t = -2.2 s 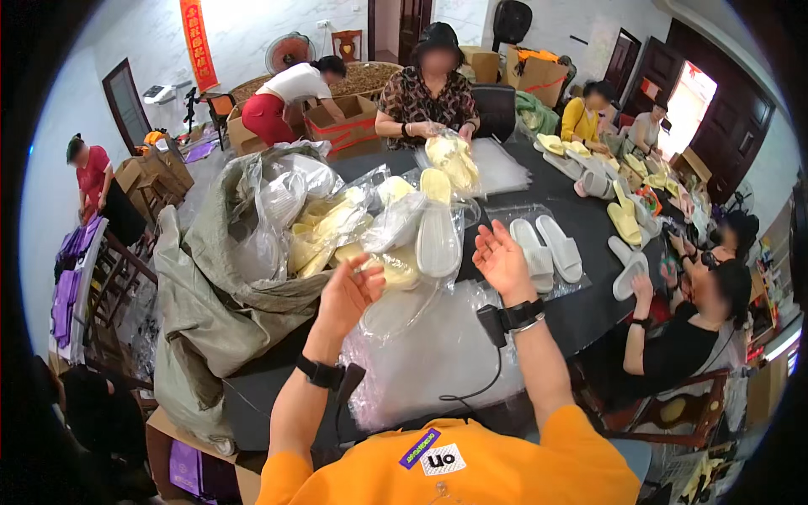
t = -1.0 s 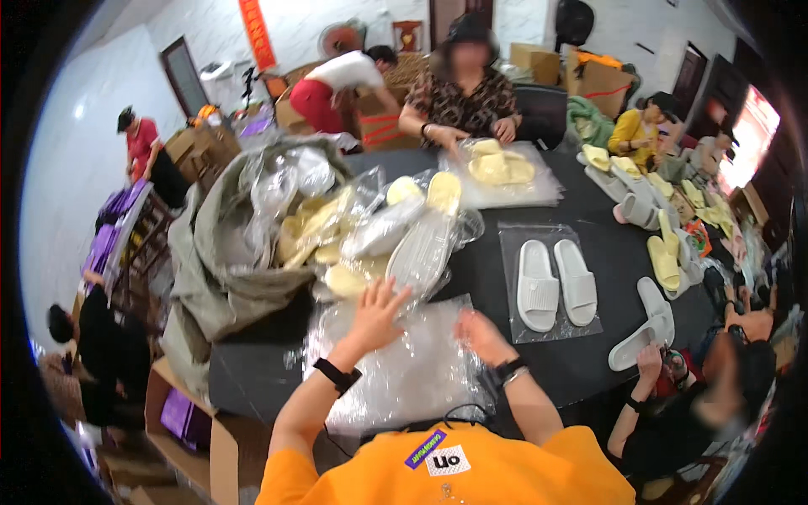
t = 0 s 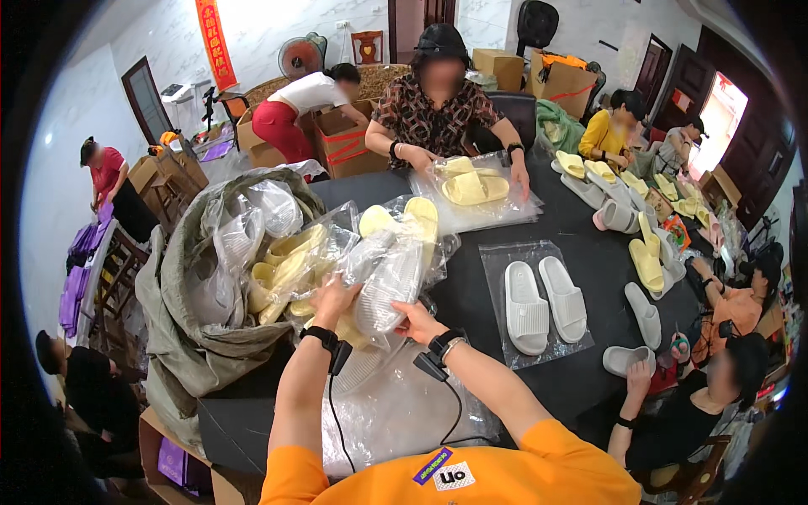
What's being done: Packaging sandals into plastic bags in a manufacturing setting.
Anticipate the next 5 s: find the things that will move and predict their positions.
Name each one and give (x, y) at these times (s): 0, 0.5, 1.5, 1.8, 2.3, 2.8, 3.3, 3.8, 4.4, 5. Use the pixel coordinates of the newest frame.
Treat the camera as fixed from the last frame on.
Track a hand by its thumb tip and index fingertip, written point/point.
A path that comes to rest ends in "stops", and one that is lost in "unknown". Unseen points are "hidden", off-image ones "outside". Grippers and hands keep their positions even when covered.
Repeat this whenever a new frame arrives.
pair of light grey sandals: (380, 278) (374, 246) (408, 405) (408, 405) (417, 398) (390, 412) (364, 415) (278, 414) (387, 396) (462, 404)
clear plastic bag: (381, 276) (374, 245) (411, 407) (413, 403) (419, 400) (417, 403) (407, 407) (405, 407) (411, 402) (405, 407)
left hand: (357, 285)/(339, 272) (339, 270)/(333, 272) (310, 418)/(317, 420) (359, 452)/(364, 451) (404, 416)/(410, 399) (383, 421)/(388, 409) (354, 420)/(357, 410) (264, 426)/(259, 412) (375, 403)/(380, 395) (456, 410)/(470, 400)
right hand: (391, 304)/(394, 298) (385, 301)/(403, 276) (492, 389)/(503, 362) (496, 383)/(496, 375) (491, 389)/(489, 393) (510, 402)/(506, 406) (492, 405)/(489, 391) (493, 424)/(489, 409) (497, 423)/(492, 412) (501, 410)/(499, 384)

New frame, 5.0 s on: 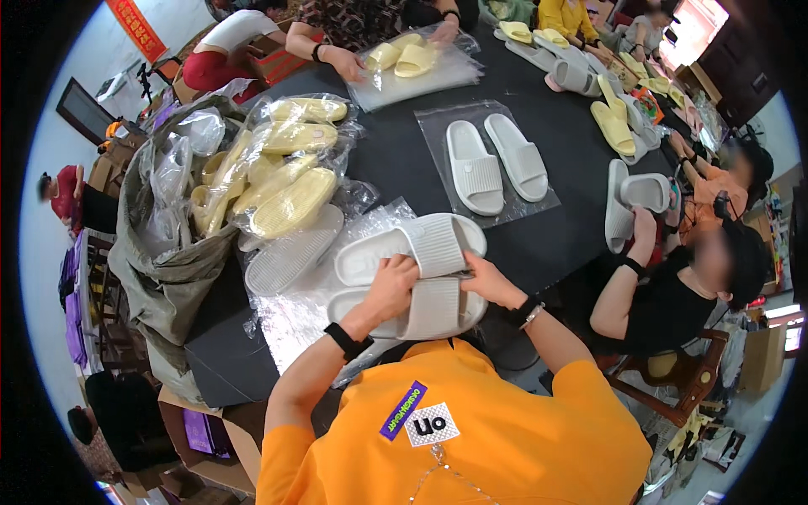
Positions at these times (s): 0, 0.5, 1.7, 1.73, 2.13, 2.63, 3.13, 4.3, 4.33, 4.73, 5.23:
pair of light grey sandals: (412, 278) (513, 146) stops
pair of yellow sandals: (288, 196) (288, 196) (302, 189) (304, 188) (360, 218) (368, 235) (382, 276) (382, 276) (382, 276) (382, 276) (389, 272)
clear plastic bag: (293, 191) (293, 191) (309, 185) (311, 183) (359, 212) (366, 228) (385, 283) (385, 283) (385, 285) (385, 282) (398, 275)
left hand: (407, 285)/(420, 271) (310, 257)/(302, 241) (276, 223)/(273, 198) (278, 221)/(275, 199) (380, 273)/(380, 261) (281, 247)/(303, 241) (281, 319)/(284, 309) (307, 333)/(305, 321) (311, 337)/(312, 326) (339, 335)/(340, 322) (363, 299)/(362, 283)
right hand: (459, 281)/(452, 252) (542, 177)/(546, 164) (372, 266)/(365, 252) (375, 266)/(368, 252) (420, 199)/(388, 221) (423, 259)/(415, 217) (459, 293)/(449, 273) (458, 263)/(461, 247) (458, 265)/(460, 251) (454, 260)/(455, 259) (445, 256)/(446, 255)

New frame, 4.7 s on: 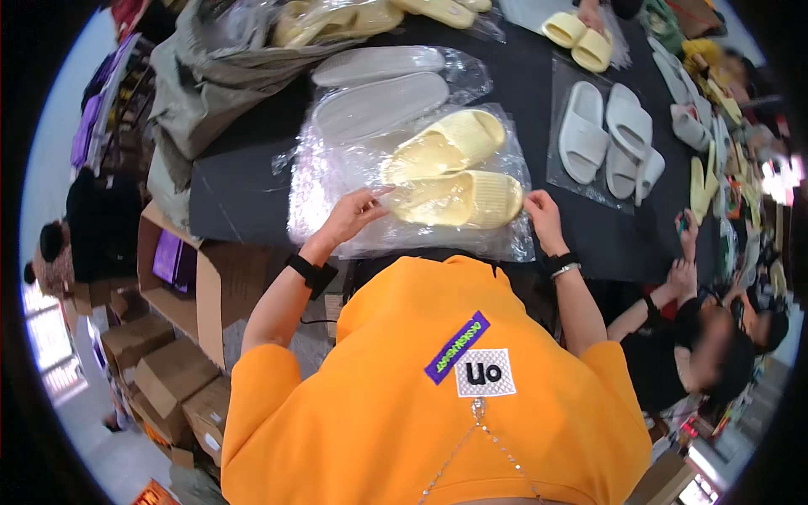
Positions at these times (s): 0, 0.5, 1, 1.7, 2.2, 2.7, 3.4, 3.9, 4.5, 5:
pair of yellow sandals: (451, 173) (462, 174) (463, 178) (445, 189) (446, 186) (346, 199) (459, 179) (437, 171) (436, 167) (390, 180)
clear plastic bag: (453, 181) (466, 182) (461, 184) (458, 189) (465, 182) (474, 183) (428, 183) (427, 186) (422, 194) (426, 186)
left hand: (376, 210)/(384, 197) (418, 186)/(427, 170) (445, 179)/(467, 157) (421, 198)/(438, 179) (438, 196)/(441, 184) (327, 203)/(334, 190) (457, 179)/(458, 169) (424, 173)/(427, 164) (436, 169)/(439, 161) (376, 180)/(384, 172)
right hand: (525, 200)/(525, 200) (521, 191)/(521, 191) (508, 198)/(509, 196) (517, 201)/(516, 202) (527, 204)/(521, 211) (545, 225)/(538, 230) (497, 231)/(501, 234) (497, 243)/(499, 221) (490, 251)/(508, 212) (500, 252)/(511, 213)

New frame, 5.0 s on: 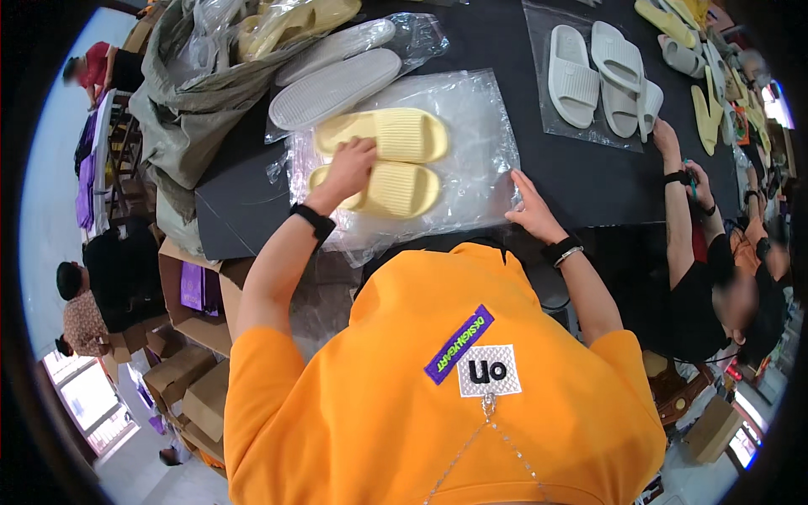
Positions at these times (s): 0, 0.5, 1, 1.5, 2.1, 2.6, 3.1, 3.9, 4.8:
pair of yellow sandals: (379, 162) (414, 179) (404, 154) (471, 147) (646, 60) (660, 87) stops
pair of light grey sandals: (336, 74) (336, 74) (336, 74) (336, 74) (336, 74) (333, 69) (355, 57) (417, 109) (424, 114)
clear plastic bag: (423, 162) (418, 157) (441, 160) (415, 153) (415, 153) (415, 153) (415, 153) hidden hidden
clear plastic bag: (353, 69) (353, 69) (353, 69) (353, 69) (353, 69) (352, 62) (372, 52) (424, 111) (424, 114)
left hand: (371, 166)/(377, 156) (406, 184)/(407, 176) (385, 154)/(395, 132) (451, 145)/(464, 137) (395, 151)/(398, 143) (300, 136)/(277, 123) (302, 80)/(282, 67) (364, 182)/(380, 187) (389, 134)/(380, 122)
right hand: (511, 214)/(514, 172) (506, 199)/(511, 159) (500, 201)/(506, 173) (509, 176)/(507, 154) (657, 89)/(663, 90) (494, 144)/(488, 136) (499, 146)/(494, 140) (493, 117)/(487, 114) (465, 138)/(477, 112)

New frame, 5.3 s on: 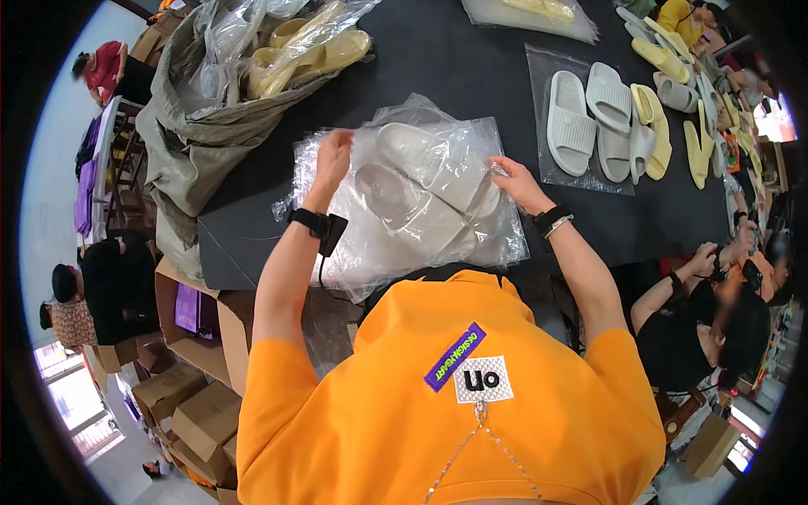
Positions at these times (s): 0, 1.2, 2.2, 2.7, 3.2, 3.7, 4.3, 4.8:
pair of light grey sandals: (427, 188) (418, 199) (365, 200) (367, 202) (412, 188) (401, 189) (272, 169) (434, 177)
clear plastic bag: (427, 188) (431, 199) (430, 184) (419, 194) (412, 195) (405, 193) (403, 204) (403, 206)
left hand: (348, 147)/(350, 136) (401, 207)/(407, 187) (353, 209)/(362, 190) (354, 207)/(365, 193) (406, 199)/(416, 177) (396, 198)/(411, 180) (258, 176)/(256, 157) (436, 181)/(446, 165)
right hand: (494, 178)/(487, 159) (486, 195)/(491, 180) (525, 227)/(527, 212) (521, 225)/(518, 203) (502, 214)/(497, 185) (469, 228)/(476, 182) (469, 218)/(485, 169) (469, 248)/(470, 215)

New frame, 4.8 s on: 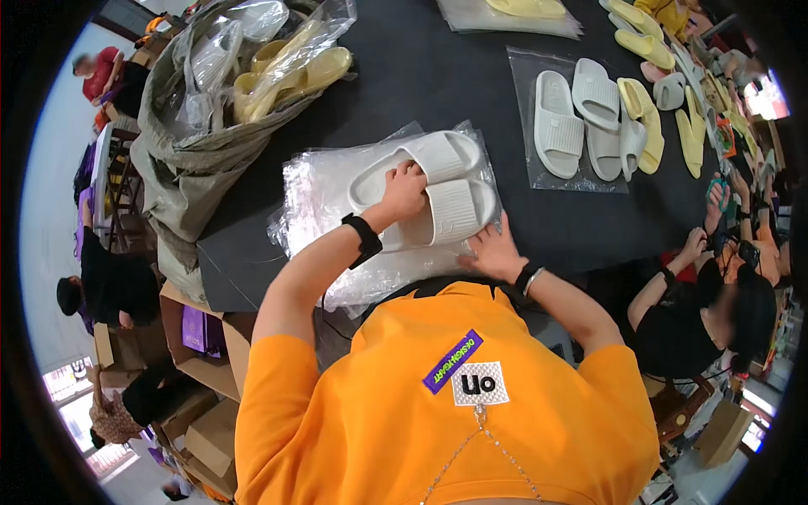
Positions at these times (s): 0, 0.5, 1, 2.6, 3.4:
pair of light grey sandals: (424, 189) (409, 149) (492, 120) (574, 100) (574, 100)
left hand: (424, 194)/(434, 177) (407, 149)/(410, 144) (485, 119)/(497, 98) (336, 180)/(334, 146) (321, 182)/(295, 157)
right hand: (462, 258)/(462, 226) (464, 264)/(465, 230) (458, 266)/(460, 231) (465, 188)/(471, 157) (472, 159)/(476, 152)

